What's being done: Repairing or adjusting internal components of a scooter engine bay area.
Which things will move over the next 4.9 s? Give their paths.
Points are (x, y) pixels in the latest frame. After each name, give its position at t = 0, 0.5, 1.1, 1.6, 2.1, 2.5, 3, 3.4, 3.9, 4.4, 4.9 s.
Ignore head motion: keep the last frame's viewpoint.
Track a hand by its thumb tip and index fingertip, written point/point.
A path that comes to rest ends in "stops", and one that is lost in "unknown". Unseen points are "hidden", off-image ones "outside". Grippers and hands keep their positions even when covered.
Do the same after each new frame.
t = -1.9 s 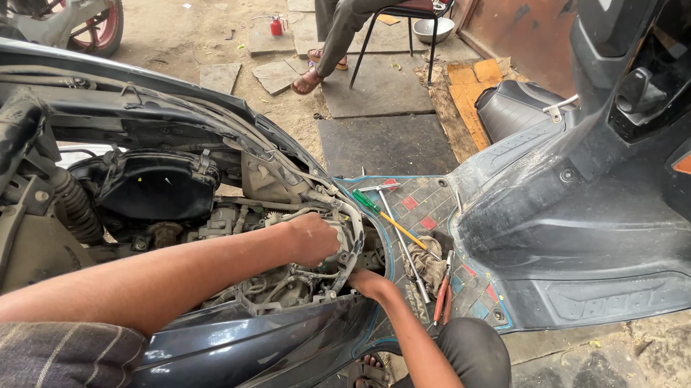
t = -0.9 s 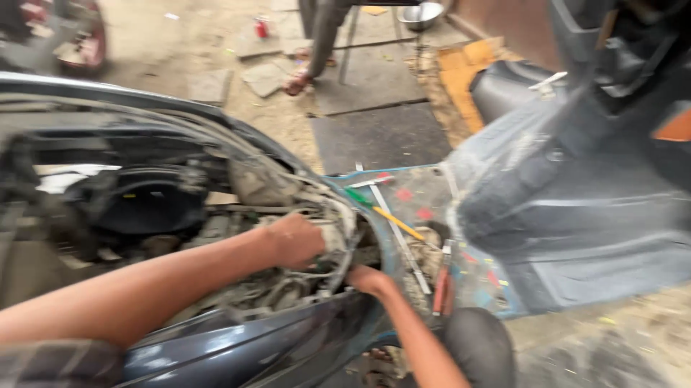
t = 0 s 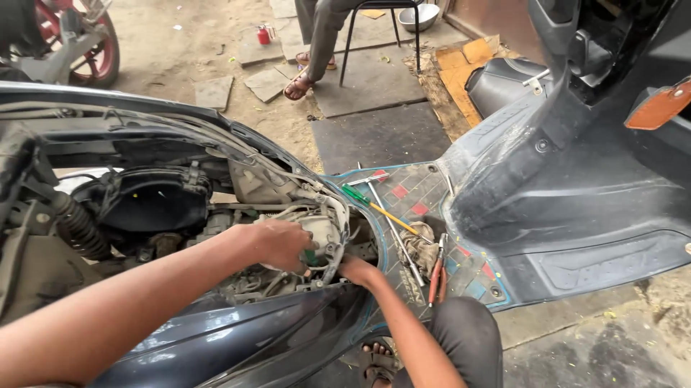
green-handled screwdriver with bare steel shaft: (311, 258) (306, 254) (314, 228) (295, 214) (297, 215) (286, 203) (291, 207) (289, 198) hidden hidden hidden
left hand: (304, 275)/(310, 251) (304, 267)/(302, 252) (298, 218)/(308, 215) (267, 211)/(277, 204) (274, 206)/(283, 205) (267, 195)/(267, 188) (283, 183)/(285, 181) (281, 182)/(279, 179) stops
right hand: (334, 266)/(333, 262) (340, 266)/(334, 258) (345, 265)/(340, 263) (335, 252)/(339, 253) (335, 271)/(333, 271) (349, 270)/(343, 269) (324, 286)/(322, 270) (347, 275)/(343, 267) (335, 276)/(330, 266) (339, 273)/(335, 267) (346, 273)/(341, 267)

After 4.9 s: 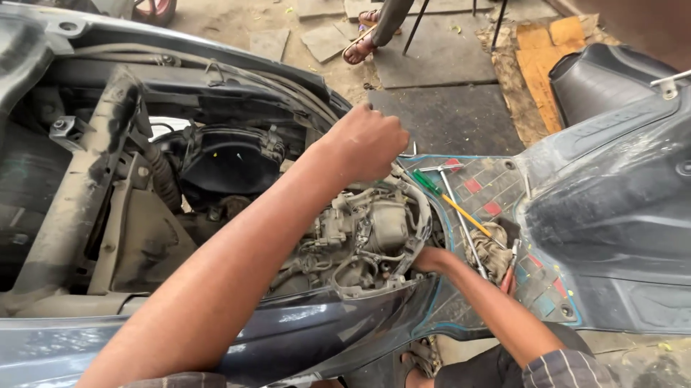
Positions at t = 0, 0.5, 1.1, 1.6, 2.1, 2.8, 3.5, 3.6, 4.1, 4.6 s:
green-handled screwdriver with bare steel shaft: hidden (391, 190) (389, 189) (388, 192) (392, 190) (391, 184) (468, 182) (500, 215) outside outside
metal tubular socket wrench: hidden hidden hidden hidden hidden (433, 254) (501, 231) (503, 228) (449, 256) (429, 269)
left hand: (380, 158)/(382, 154) (387, 164)/(389, 158) (391, 167)/(392, 160) (391, 169)/(393, 160) (388, 167)/(393, 158) (385, 156)/(385, 154) (435, 169)/(446, 153) (461, 205)/(470, 192) outside outside
right hand: (396, 263)/(389, 255) (392, 268)/(382, 252) (392, 272)/(383, 258) (396, 262)/(392, 249) (400, 260)/(395, 248) (431, 267)/(435, 252) (517, 254)/(499, 240) (518, 255)/(504, 246) (477, 266)/(474, 265) (421, 276)/(419, 266)

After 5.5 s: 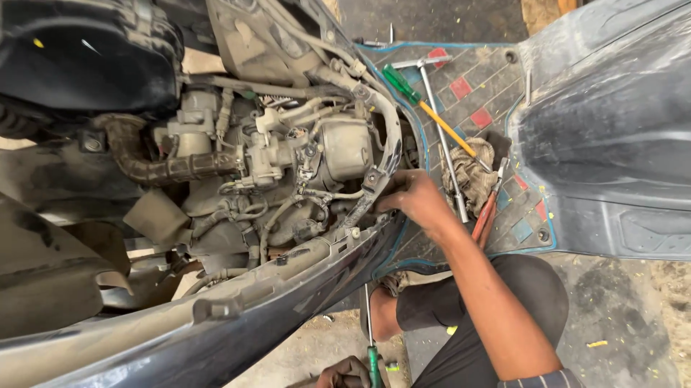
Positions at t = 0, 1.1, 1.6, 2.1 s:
green-handled screwdriver with bare steel shaft: (371, 347) hidden hidden (363, 369)
right hand: (381, 209)/(379, 198) (365, 185)/(360, 181) (365, 194)/(356, 189) (360, 191)/(357, 178)

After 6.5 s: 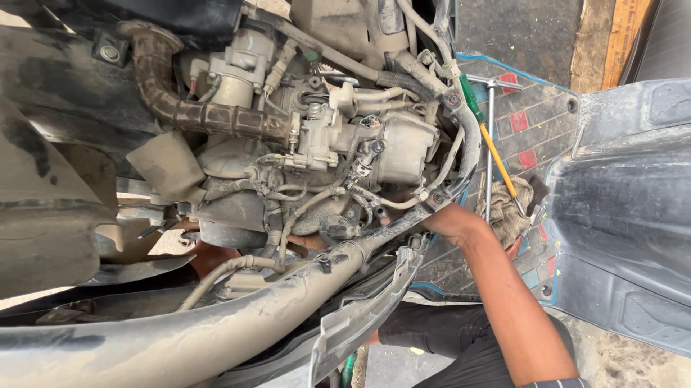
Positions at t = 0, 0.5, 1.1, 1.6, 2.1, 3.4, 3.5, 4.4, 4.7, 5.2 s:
green-handled screwdriver with bare steel shaft: hidden hidden (348, 354) (343, 365) outside (469, 201) (433, 187) (474, 197) (450, 185) (460, 193)
right hand: (387, 217)/(379, 210) (377, 213)/(374, 205) (382, 213)/(378, 203) (377, 204)/(378, 187) (375, 186)/(377, 158) (386, 203)/(384, 199) (387, 207)/(385, 203) (384, 208)/(387, 208) (387, 209)/(386, 206) (390, 209)/(388, 203)

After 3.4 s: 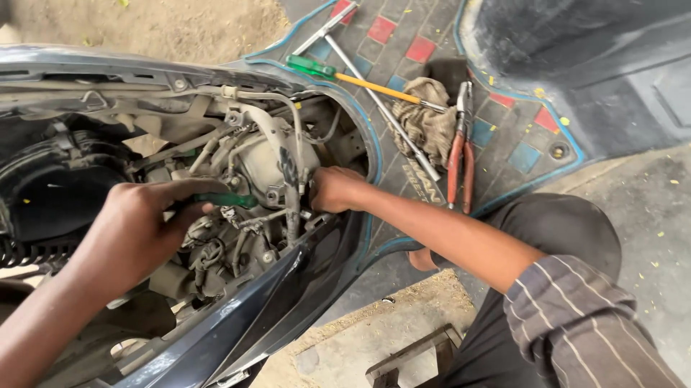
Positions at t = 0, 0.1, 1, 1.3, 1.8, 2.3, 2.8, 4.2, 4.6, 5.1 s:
green-handled screwdriver with bare steel shaft: (240, 200) (236, 203) (251, 191) (256, 188) (263, 187) (257, 199) (263, 212) (272, 220) hidden hidden
left hand: (213, 207)/(222, 182) (202, 216)/(219, 189) (234, 194)/(245, 174) (240, 180)/(222, 178) (262, 179)/(236, 173) (252, 209)/(246, 192) (242, 220)/(242, 199) (281, 232)/(253, 238) (284, 229)/(255, 212) (284, 244)/(254, 233)
right hand: (314, 201)/(321, 196) (315, 204)/(321, 199) (316, 206)/(326, 201) (316, 205)/(321, 202) (317, 204)/(318, 200) (317, 202)/(325, 201) (318, 206)/(322, 192) (292, 207)/(299, 192) (295, 205)/(294, 200) (293, 207)/(295, 198)

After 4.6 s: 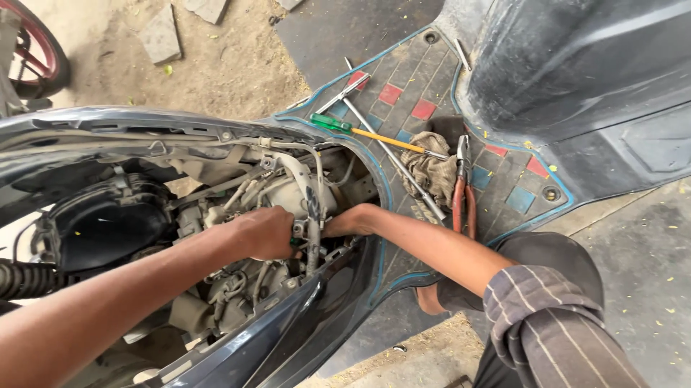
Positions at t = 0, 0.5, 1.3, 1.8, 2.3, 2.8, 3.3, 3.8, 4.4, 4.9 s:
green-handled screwdriver with bare steel shaft: hidden hidden hidden (277, 239) (281, 239) (277, 243) (273, 248) (268, 253) (268, 247) (157, 256)
left hand: (300, 259)/(275, 244) (300, 273)/(273, 264) (295, 247)/(268, 241) (287, 247)/(262, 242) (288, 246)/(263, 245) (294, 256)/(271, 244) (283, 251)/(265, 245) (262, 270)/(256, 252) (254, 246)/(248, 232) (123, 290)/(135, 260)
right hand: (310, 239)/(309, 236) (309, 242)/(310, 235) (308, 240)/(308, 236) (318, 238)/(316, 234) (313, 238)/(312, 234) (310, 241)/(314, 232) (318, 234)/(315, 229) (330, 225)/(325, 226) (329, 233)/(319, 228) (325, 237)/(321, 231)

